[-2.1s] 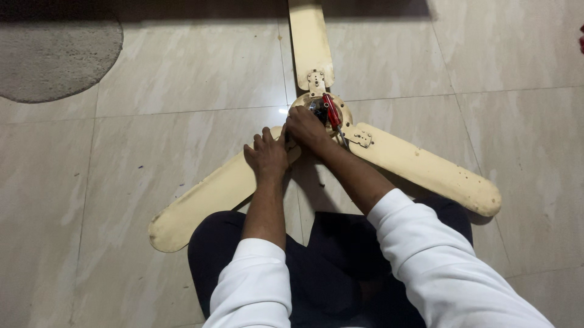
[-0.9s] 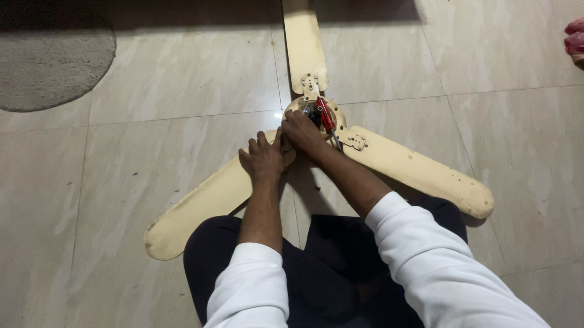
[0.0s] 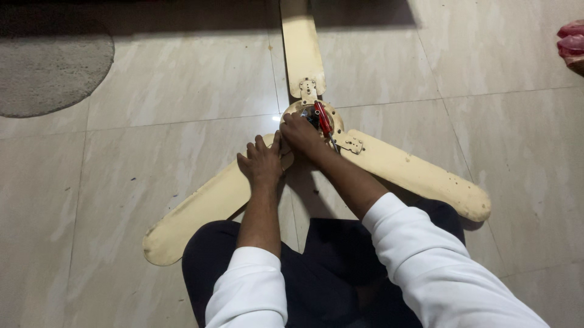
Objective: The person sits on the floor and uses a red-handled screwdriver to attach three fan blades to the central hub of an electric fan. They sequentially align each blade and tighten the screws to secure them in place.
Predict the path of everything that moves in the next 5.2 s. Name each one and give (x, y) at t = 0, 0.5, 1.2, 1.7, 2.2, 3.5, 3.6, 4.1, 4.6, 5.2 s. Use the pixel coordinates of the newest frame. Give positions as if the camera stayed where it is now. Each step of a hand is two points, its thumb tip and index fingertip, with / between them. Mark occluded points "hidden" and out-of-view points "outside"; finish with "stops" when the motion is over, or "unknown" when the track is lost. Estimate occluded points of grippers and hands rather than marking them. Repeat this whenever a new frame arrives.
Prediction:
red-handled screwdriver: (324, 122) (324, 122) (324, 122) (324, 122) (316, 109) (306, 105) (306, 106) (302, 111) (294, 114) (289, 115)
left hand: (277, 164)/(277, 132) (275, 166)/(277, 134) (275, 163)/(278, 132) (278, 163)/(277, 142) (290, 172)/(280, 146) (283, 143)/(288, 127) (283, 148)/(288, 132) (282, 159)/(285, 153) (307, 114)/(299, 101) (289, 116)/(292, 108)
right hand: (287, 135)/(287, 129) (287, 134)/(287, 128) (289, 133)/(291, 130) (287, 135)/(290, 131) (297, 125)/(299, 123) (300, 110)/(310, 94) (300, 111)/(310, 95) (294, 119)/(304, 97) (290, 119)/(294, 110) (304, 157)/(317, 115)

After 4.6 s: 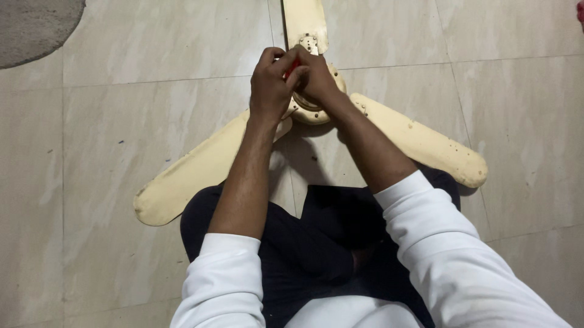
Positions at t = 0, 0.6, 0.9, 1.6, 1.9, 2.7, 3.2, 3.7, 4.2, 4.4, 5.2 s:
red-handled screwdriver: (291, 69) (286, 71) (284, 72) (281, 77) (283, 80) (288, 89) (288, 85) (287, 81) (285, 73) (282, 74) (268, 89)
left hand: (307, 70)/(298, 54) (286, 72)/(289, 61) (296, 69)/(292, 65) (282, 85)/(297, 82) (298, 78)/(301, 57) (279, 85)/(301, 67) (305, 70)/(299, 57) (288, 66)/(296, 56) (301, 71)/(296, 63) (292, 64)/(286, 50) (261, 55)/(264, 40)
right hand: (287, 75)/(291, 65) (302, 118)/(317, 71) (298, 121)/(319, 73) (296, 122)/(319, 75) (295, 122)/(317, 76) (295, 122)/(318, 76) (295, 121)/(318, 75) (295, 122)/(317, 76) (295, 122)/(317, 76) (295, 121)/(318, 75) (307, 115)/(329, 71)

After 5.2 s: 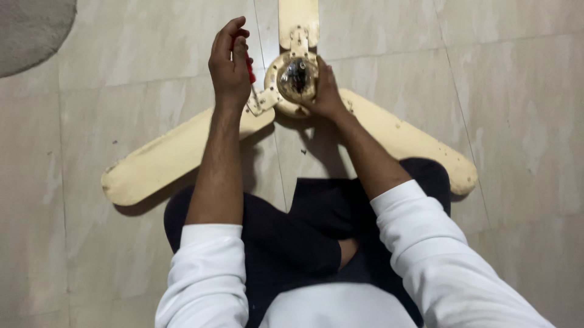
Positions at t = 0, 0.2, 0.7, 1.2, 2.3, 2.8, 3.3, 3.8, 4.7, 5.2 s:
red-handled screwdriver: (251, 75) (245, 91) (233, 124) (224, 150) hidden hidden hidden hidden (263, 84) (268, 74)
small dark screw: (303, 151) (303, 151) (310, 142) (282, 89) hidden hidden hidden hidden hidden hidden
left hand: (239, 41)/(243, 25) (262, 62)/(268, 53) (271, 123)/(260, 82) (268, 105)/(276, 86) (270, 124)/(273, 85) (274, 126)/(273, 88) (274, 130)/(273, 91) (275, 123)/(275, 89) (253, 62)/(245, 34) (274, 66)/(269, 43)
right hand: (297, 102)/(319, 57) (311, 100)/(315, 84) (309, 142)/(308, 138) (291, 91)/(287, 91) (288, 93)/(284, 92) (280, 93)/(278, 88) (279, 106)/(283, 99) (282, 98)/(282, 93) (303, 99)/(306, 88) (300, 120)/(316, 82)

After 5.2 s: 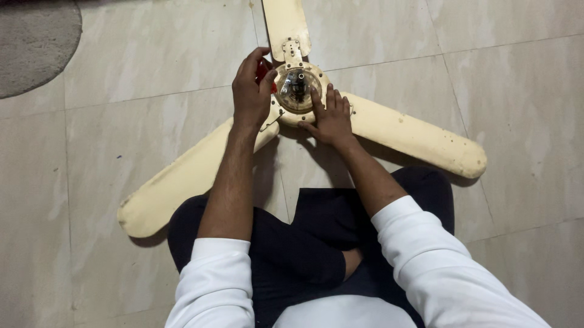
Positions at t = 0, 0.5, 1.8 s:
left hand: (274, 72)/(269, 51) (276, 81)/(277, 61) (272, 70)/(274, 56)

